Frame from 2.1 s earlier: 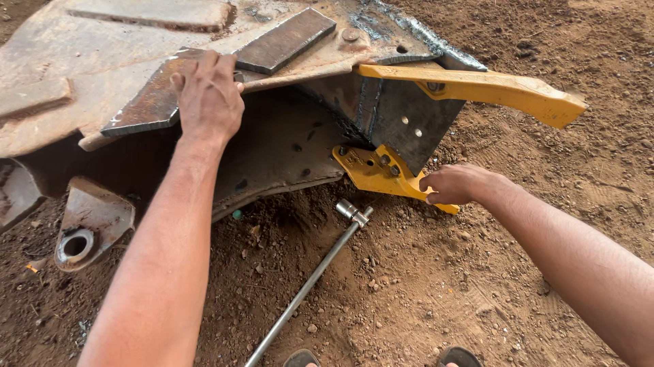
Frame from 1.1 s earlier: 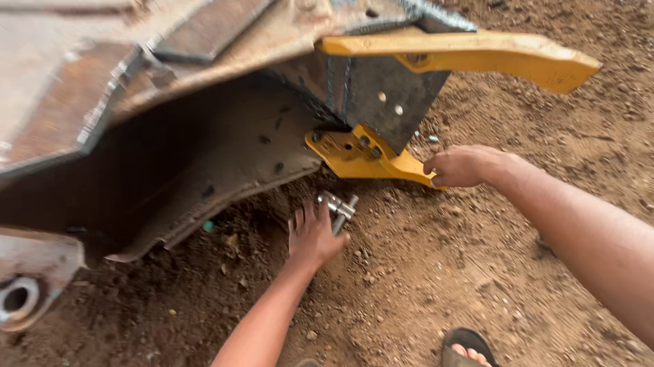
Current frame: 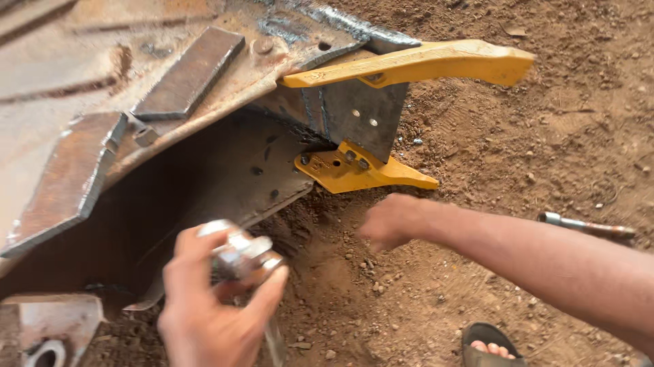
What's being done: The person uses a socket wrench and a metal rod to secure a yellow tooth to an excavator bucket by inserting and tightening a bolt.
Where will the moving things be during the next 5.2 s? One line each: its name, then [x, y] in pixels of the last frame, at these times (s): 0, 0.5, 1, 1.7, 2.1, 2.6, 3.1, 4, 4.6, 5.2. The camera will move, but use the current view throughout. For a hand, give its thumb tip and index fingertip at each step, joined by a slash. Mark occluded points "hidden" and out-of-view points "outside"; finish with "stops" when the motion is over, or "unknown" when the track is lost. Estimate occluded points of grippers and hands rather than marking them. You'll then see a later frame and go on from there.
long steel sliding wrench handle: [272, 331] [343, 237] [410, 254] [383, 212] [388, 213] [391, 204] [418, 208] [393, 242] [432, 287] [432, 287]
short chrome socket: [227, 255] hidden hidden [338, 164] [340, 170] [338, 165] [338, 170] [324, 189] [314, 211] [330, 216]
rusty socket extension bar: [588, 226] [588, 226] [588, 226] [588, 226] [588, 226] [588, 226] [588, 226] [588, 226] [588, 226] [561, 235]
left hand: [282, 266]/[232, 229] [261, 191]/[221, 169] [317, 199]/[315, 200] [337, 164]/[328, 163] [337, 168]/[327, 168] [337, 162]/[328, 165] [331, 169]/[323, 176] [312, 200]/[315, 201] [314, 212]/[306, 217] [315, 226]/[316, 207]
right hand: [378, 252]/[373, 241] [380, 287]/[391, 280] [446, 297]/[431, 296] [422, 251]/[422, 252] [429, 252]/[429, 255] [425, 238]/[427, 240] [419, 227]/[427, 226] [434, 271]/[433, 272] [516, 232]/[523, 237] [536, 240]/[530, 217]

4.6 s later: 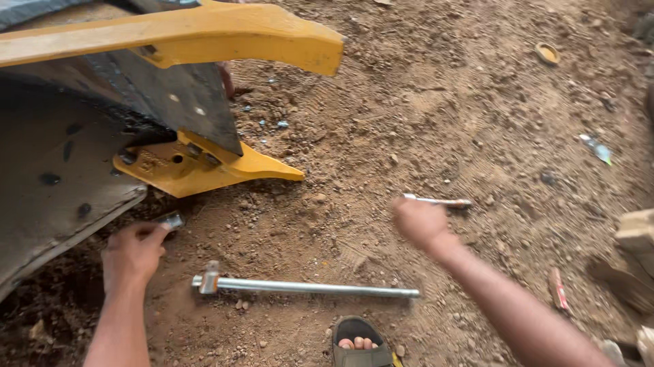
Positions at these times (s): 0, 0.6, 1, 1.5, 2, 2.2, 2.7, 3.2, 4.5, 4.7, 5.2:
short chrome socket: [172, 221] [189, 230] [201, 236] [163, 260] [122, 285] [121, 304] [128, 307] hidden [174, 188] [182, 165] [189, 163]
rusty socket extension bar: [441, 202] [436, 206] [393, 212] [307, 222] [216, 256] [216, 267] [221, 283] [211, 284] [171, 215] [175, 190] [161, 207]
left hand: [169, 226]/[161, 232] [178, 240]/[176, 215] [196, 243]/[191, 235] [170, 279]/[163, 253] [139, 297]/[134, 286] [131, 321]/[133, 306] [114, 310]/[131, 298] [109, 302]/[116, 297] [182, 221]/[179, 228] [169, 191]/[166, 193] [177, 189]/[167, 165]
right hand: [399, 216]/[405, 220] [416, 214]/[411, 193] [446, 178]/[454, 175] [337, 231]/[354, 237] [256, 275]/[280, 268] [254, 284]/[281, 272] [256, 294]/[274, 308] [254, 297]/[286, 308] [233, 336]/[239, 323] [262, 318]/[266, 312] [279, 288]/[279, 286]

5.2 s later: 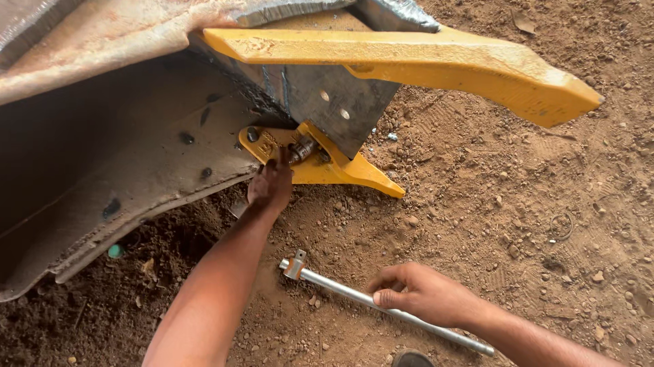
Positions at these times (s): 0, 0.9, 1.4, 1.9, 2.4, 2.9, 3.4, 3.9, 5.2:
long steel sliding wrench handle: [376, 303] [385, 305] [386, 307] [339, 311] [311, 292] [329, 306] [332, 319] [353, 332] outside
short chrome socket: [304, 148] [316, 144] [316, 144] [316, 144] [316, 144] [310, 141] [311, 141] [309, 147] [307, 208]
rusty socket extension bar: [268, 181] [281, 183] [281, 183] [281, 183] [281, 183] [275, 177] [276, 180] [274, 183] [260, 282]
left hand: [284, 168]/[281, 144] [308, 255]/[301, 252] [308, 255]/[300, 245] [259, 235]/[248, 224] [250, 219]/[245, 211] [250, 215]/[247, 211] [252, 220]/[242, 210] [248, 203]/[251, 204] outside/[430, 336]
right hand: [377, 299]/[370, 295] [463, 337]/[456, 320] [454, 323]/[456, 314] [404, 318]/[406, 309] [392, 315]/[397, 304] [397, 334]/[404, 333] [396, 341]/[402, 338] [433, 325]/[407, 350] outside

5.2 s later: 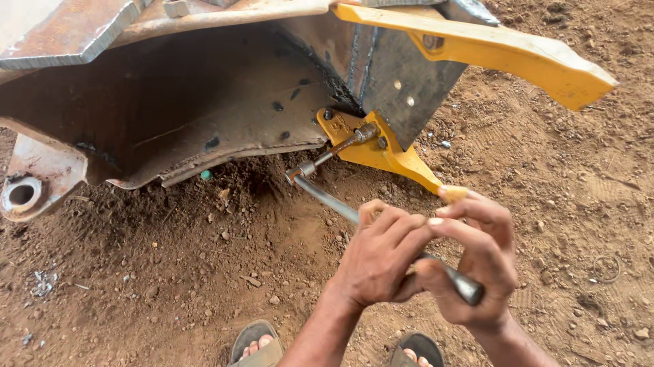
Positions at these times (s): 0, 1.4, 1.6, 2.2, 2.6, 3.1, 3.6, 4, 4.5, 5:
long steel sliding wrench handle: [349, 214] [298, 135] [295, 137] [298, 113] [292, 88] [280, 114] [323, 140] [389, 243] [357, 256] [352, 251]
short chrome socket: [366, 133] [378, 135] [378, 138] [372, 136] hidden hidden hidden [365, 127] stops
rusty socket extension bar: [329, 154] [340, 155] [340, 159] [338, 157] [333, 159] [317, 160] [325, 152] [331, 144] [330, 153] [333, 153]
left hand: [446, 279]/[433, 232] [310, 29]/outside [289, 41]/outside [309, 46]/[294, 42] [315, 149]/[301, 137] [319, 183]/[305, 190] [300, 181]/[293, 184] [302, 177]/[300, 161] stops

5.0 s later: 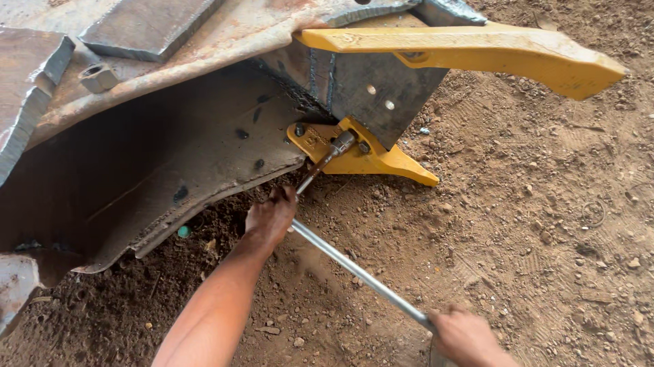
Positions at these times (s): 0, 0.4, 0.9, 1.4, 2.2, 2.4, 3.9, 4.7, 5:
long steel sliding wrench handle: [361, 273] [391, 272] [297, 135] [324, 221] [422, 304] [419, 301] [412, 283] [292, 335] [289, 226]
short chrome socket: [343, 142] [343, 139] [344, 144] [350, 146] [357, 148] [352, 148] [362, 148] [392, 185] [377, 157]
rusty socket extension bar: [313, 173] [316, 171] [317, 179] [323, 182] [328, 184] [327, 183] [334, 184] [369, 236] [349, 198]
left hand: [279, 207]/[279, 190] [290, 208]/[288, 192] [303, 205]/[298, 199] [288, 220]/[278, 210] [306, 237]/[305, 191] [325, 217]/[308, 214] [449, 331]/[440, 320] [255, 114]/[254, 145] [311, 167]/[300, 181]
right hand: [436, 327]/[433, 321] [478, 339]/[470, 317] [300, 72]/[314, 50] [350, 190]/[369, 155] [464, 338]/[464, 334] [459, 333]/[459, 331] [503, 316]/[477, 320] unknown

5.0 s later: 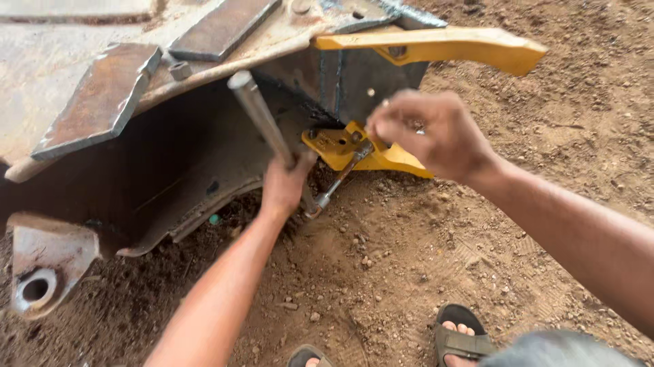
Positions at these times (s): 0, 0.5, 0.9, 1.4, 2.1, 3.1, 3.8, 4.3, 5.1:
long steel sliding wrench handle: [278, 148] [247, 150] [257, 183] [270, 219] [266, 186] stops
short chrome socket: [364, 150] [356, 165] [353, 182] [353, 182] hidden hidden hidden hidden hidden
rusty socket extension bar: [340, 178] [336, 197] [332, 211] stops
left hand: [308, 153]/[301, 167] [275, 169]/[276, 174] [273, 218]/[272, 230] [257, 215]/[250, 226] [357, 163]/[338, 145] [350, 158]/[346, 155] [351, 160]/[345, 155] [348, 164]/[350, 163] [353, 156]/[349, 161]
right hand: [379, 118]/[372, 124] [444, 152]/[440, 152] [445, 22]/[452, 16] [405, 22]/[426, 9] [413, 27]/[422, 24] [406, 28]/[416, 25] [406, 28]/[415, 27] [402, 28]/[415, 27] [410, 27]/[422, 29]

